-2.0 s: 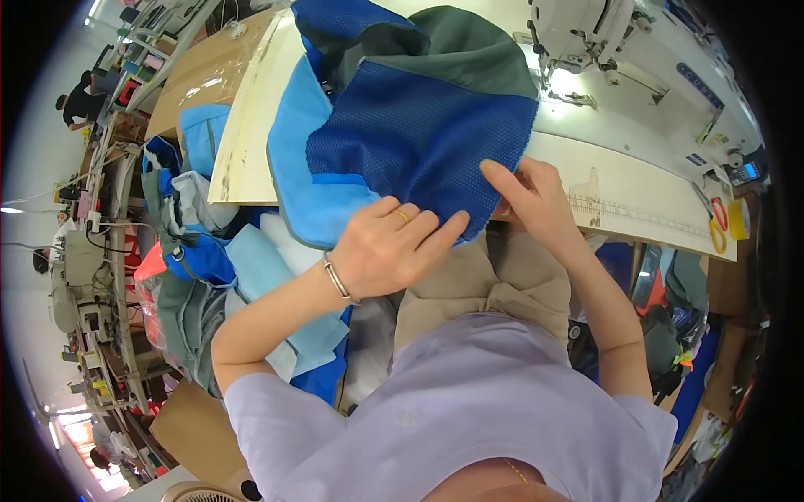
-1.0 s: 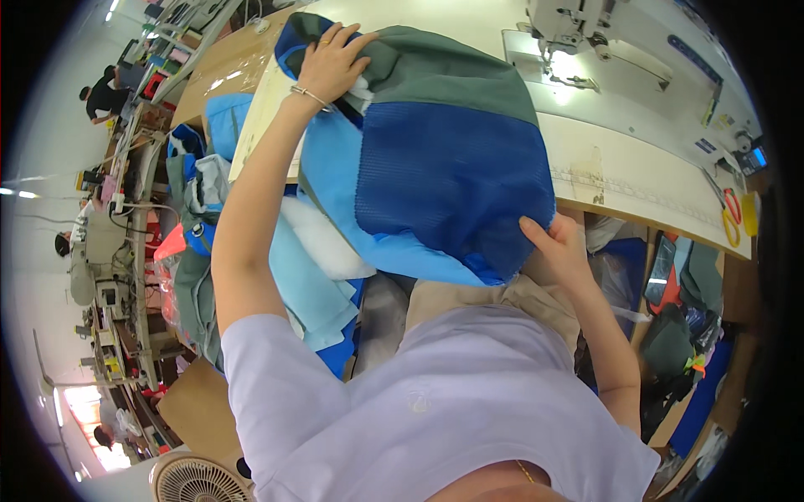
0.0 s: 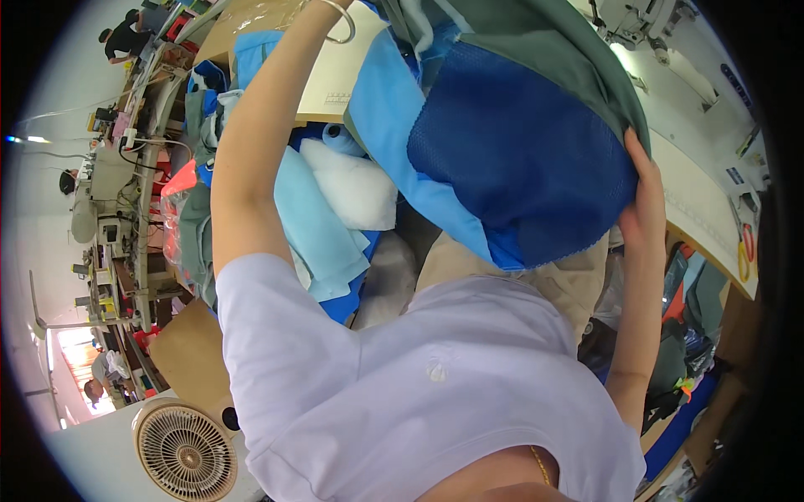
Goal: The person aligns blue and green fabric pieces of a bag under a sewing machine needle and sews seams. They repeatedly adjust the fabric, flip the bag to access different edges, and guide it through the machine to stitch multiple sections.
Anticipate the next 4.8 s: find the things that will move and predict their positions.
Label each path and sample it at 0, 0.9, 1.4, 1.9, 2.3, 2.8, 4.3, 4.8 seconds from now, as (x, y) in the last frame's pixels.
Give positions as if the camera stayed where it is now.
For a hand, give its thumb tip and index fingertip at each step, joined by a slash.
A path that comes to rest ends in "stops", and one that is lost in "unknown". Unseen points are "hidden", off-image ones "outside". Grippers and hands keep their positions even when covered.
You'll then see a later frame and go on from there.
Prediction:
blue and green fabric bag: (490, 119) (361, 23) (369, 9) (343, 58) (409, 68) (434, 119) (459, 129) (465, 126)
left hand: outside (137, 60)/(150, 37) outside unknown
right hand: (626, 125)/(606, 119) (585, 41)/(572, 46) (525, 27)/(529, 6) unknown

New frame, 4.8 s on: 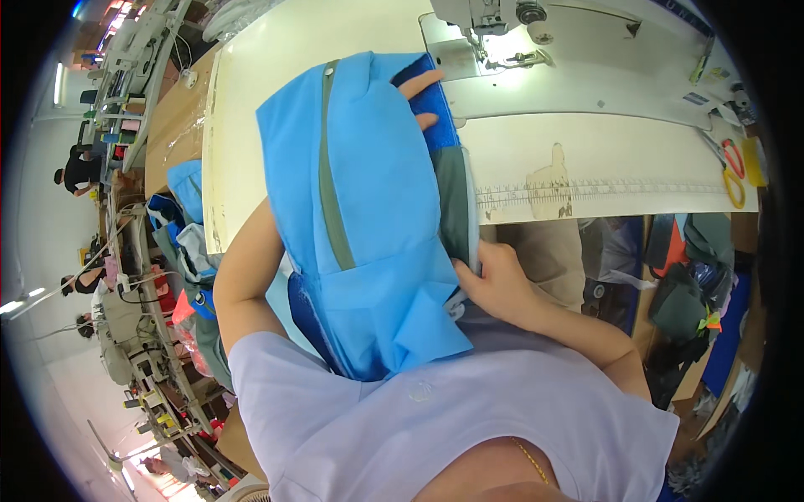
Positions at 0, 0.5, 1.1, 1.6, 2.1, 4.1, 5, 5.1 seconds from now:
blue and green fabric bag: (371, 213) (388, 199) (442, 177) (449, 169) (464, 188) (354, 29) (368, 171) (374, 164)
left hand: (426, 121)/(436, 77) (450, 84)/(456, 45) (454, 51)/(453, 28) (303, 106)/(304, 113) (376, 116)/(389, 110) unknown
right hand: (451, 261)/(458, 266) (464, 251)/(461, 270) (521, 173)/(505, 181) (540, 184)/(537, 149) (511, 157)/(516, 115) (458, 112)/(446, 78) (489, 271)/(468, 260) (492, 276)/(470, 264)

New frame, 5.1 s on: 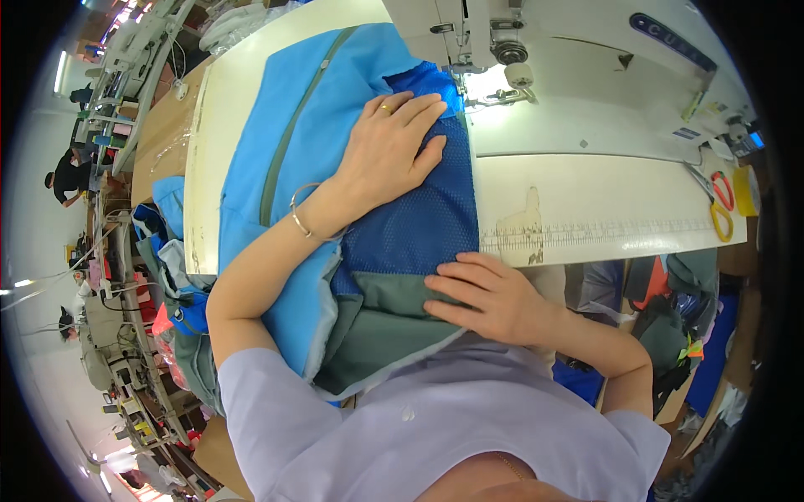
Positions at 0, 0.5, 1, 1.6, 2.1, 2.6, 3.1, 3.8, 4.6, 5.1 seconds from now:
blue and green fabric bag: (345, 201) (360, 234) (360, 213) (360, 188) (356, 203) (363, 207) (366, 203) (356, 178) (368, 207) (362, 216)
left hand: (437, 139)/(441, 104) (445, 135)/(446, 102) (425, 123)/(420, 110) (433, 119)/(442, 115) (448, 134)/(453, 136) (445, 133)/(446, 111) (447, 128)/(450, 119) (436, 101)/(438, 98) (431, 117)/(450, 103) (422, 129)/(453, 112)
right hand: (460, 315)/(438, 304) (470, 316)/(448, 305) (504, 154)/(490, 123) (456, 144)/(458, 138) (459, 148)/(455, 117) (471, 126)/(482, 121) (470, 124)/(480, 121) (471, 184)/(454, 154) (469, 196)/(463, 175) (477, 202)/(462, 183)

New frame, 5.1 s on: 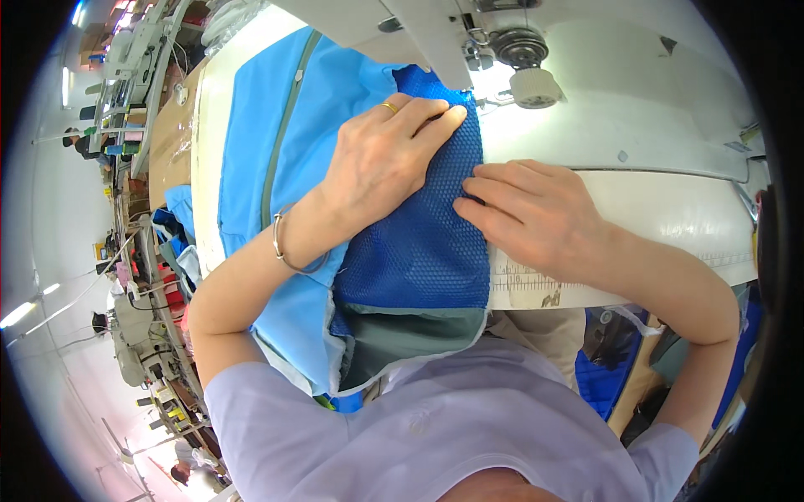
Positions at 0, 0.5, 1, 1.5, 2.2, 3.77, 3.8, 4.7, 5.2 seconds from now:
blue and green fabric bag: (354, 245) (346, 239) (341, 235) (347, 218) (353, 215) (345, 285) (345, 283) (352, 270) (340, 208)
left hand: (423, 133)/(459, 111) (427, 135)/(460, 112) (437, 114)/(463, 96) (437, 107)/(461, 91) (435, 102)/(461, 86) (428, 192)/(484, 189) (428, 176)/(483, 176) (398, 232)/(416, 231) (440, 243)/(446, 242)
right hand: (489, 223)/(469, 202) (488, 224)/(474, 204) (496, 201)/(478, 183) (538, 111)/(533, 86) (579, 49)/(575, 26) (438, 360)/(431, 345) (433, 363)/(426, 348) (479, 312)/(471, 282) (476, 295)/(474, 272)

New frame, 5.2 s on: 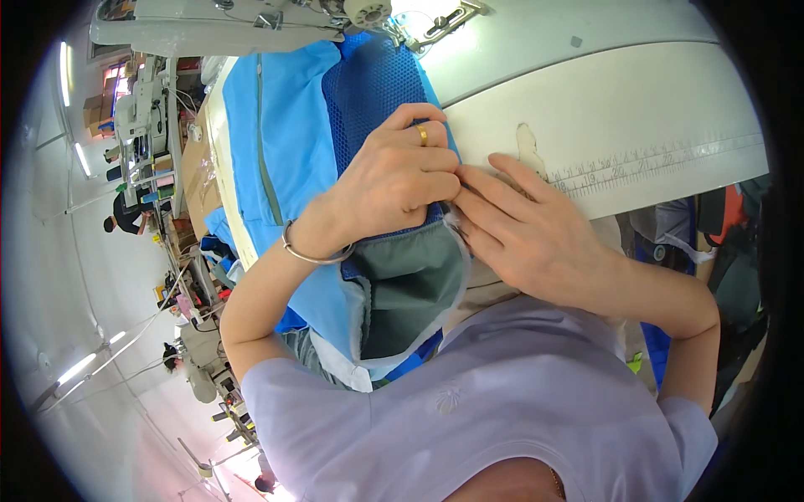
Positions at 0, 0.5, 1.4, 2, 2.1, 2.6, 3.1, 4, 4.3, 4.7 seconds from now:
blue and green fabric bag: (327, 182) (324, 194) (334, 179) (342, 197) (320, 171) (323, 177) (318, 170) (325, 173) (309, 154) (287, 212)
left hand: (432, 193)/(435, 189) (421, 159)/(436, 124) (436, 154)/(452, 122) (403, 102)/(423, 70) (424, 149)/(441, 110) (417, 179)/(439, 149) (423, 177)/(450, 140) (376, 94)/(394, 66) (243, 110)/(237, 88) (164, 207)/(168, 178)
right hand: (480, 237)/(472, 213) (479, 237)/(476, 214) (505, 230)/(499, 212) (497, 182)/(481, 161) (500, 214)/(477, 192) (494, 237)/(469, 215) (501, 235)/(468, 211) (487, 139)/(436, 121) (464, 135)/(426, 120) (428, 218)/(406, 178)

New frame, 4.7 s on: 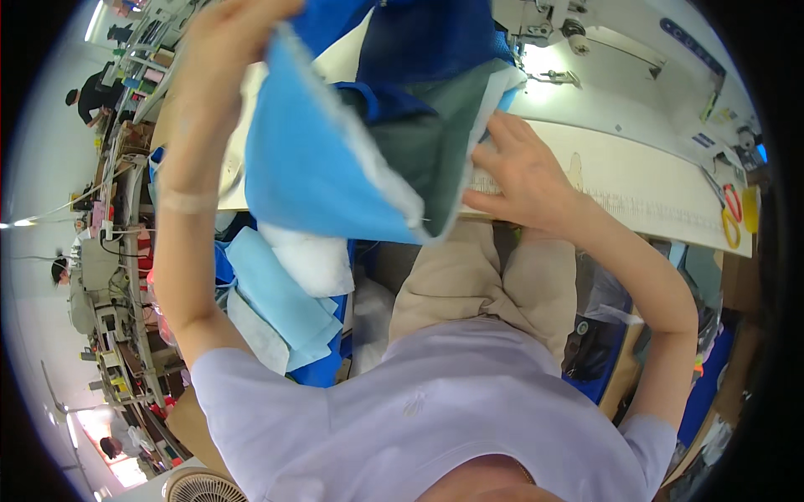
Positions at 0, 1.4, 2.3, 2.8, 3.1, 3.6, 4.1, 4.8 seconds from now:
blue and green fabric bag: (377, 113) (418, 180) (445, 159) (427, 162) (424, 159) (420, 146) (417, 144) (427, 141)
left hand: (278, 15)/(286, 5) (470, 126)/(498, 106) (499, 111)/(520, 103) (497, 112)/(524, 97) (493, 110)/(524, 96) (491, 100)/(521, 88) (492, 96)/(520, 83) (383, 61)/(398, 38)
right hand: (468, 195)/(472, 153) (470, 336)/(471, 327) (512, 191)/(512, 173) (518, 190)/(513, 166) (517, 184)/(508, 161) (519, 173)/(510, 149) (518, 173)/(511, 152) (519, 162)/(512, 139)

